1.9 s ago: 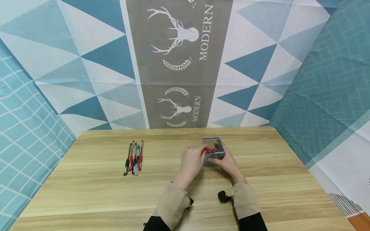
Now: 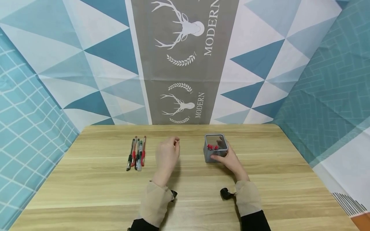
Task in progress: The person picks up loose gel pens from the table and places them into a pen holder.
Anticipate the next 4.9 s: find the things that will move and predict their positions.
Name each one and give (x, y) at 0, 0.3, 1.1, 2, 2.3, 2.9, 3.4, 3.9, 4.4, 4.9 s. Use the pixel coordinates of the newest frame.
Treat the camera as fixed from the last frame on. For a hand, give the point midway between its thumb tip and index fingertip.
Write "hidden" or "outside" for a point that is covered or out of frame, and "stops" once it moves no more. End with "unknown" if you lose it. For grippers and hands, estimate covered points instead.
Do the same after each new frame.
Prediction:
left hand: (174, 141) (163, 141) (146, 149) (140, 153) (140, 154) (140, 156) (140, 153) (146, 158) (145, 159) (143, 156)

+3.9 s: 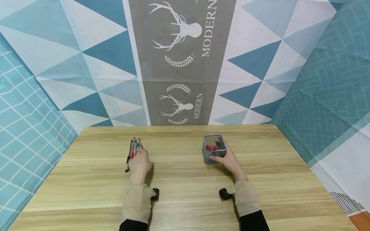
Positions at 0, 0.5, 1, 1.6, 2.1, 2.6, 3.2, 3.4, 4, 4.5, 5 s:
red gel pen: (142, 147) (143, 148) (144, 147) (146, 147) (145, 144) (144, 143) (145, 150) (145, 146) (150, 142) (162, 140) (172, 137)
left hand: (145, 159) (143, 160) (142, 157) (134, 151) (133, 145) (133, 141) (135, 136) (136, 136) (139, 135) (151, 133) (158, 133)

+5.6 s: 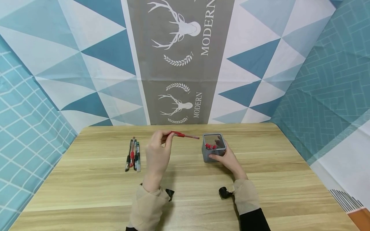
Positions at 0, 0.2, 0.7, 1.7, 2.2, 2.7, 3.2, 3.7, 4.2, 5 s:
red gel pen: (183, 135) (186, 135) (193, 139) (202, 144) (205, 144) stops
left hand: (168, 134) (172, 134) (181, 138) (196, 145) (198, 145) (200, 143) (204, 143) (204, 143) (203, 145) (191, 144)

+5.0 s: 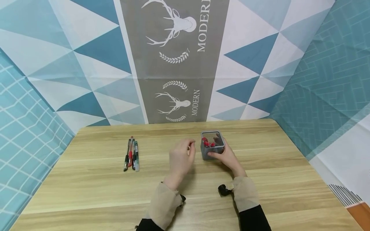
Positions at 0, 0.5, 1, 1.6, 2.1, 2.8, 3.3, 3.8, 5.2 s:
left hand: (189, 143) (158, 132) (138, 131) (125, 141) (127, 154) (132, 163) stops

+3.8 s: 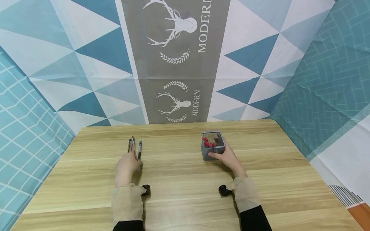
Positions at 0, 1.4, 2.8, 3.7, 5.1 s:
green and black pen with gray cap: (139, 155) (143, 152) (147, 142) (152, 138) (184, 136)
left hand: (135, 165) (134, 163) (134, 142) (141, 135) (179, 135)

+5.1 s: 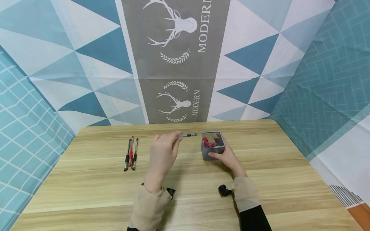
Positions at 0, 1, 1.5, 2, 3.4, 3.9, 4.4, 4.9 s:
green and black pen with gray cap: (184, 135) (194, 140) (196, 137) (201, 135) (204, 137) stops
left hand: (179, 135) (190, 140) (191, 136) (195, 129) (201, 135) (202, 136) (197, 136) (176, 135)

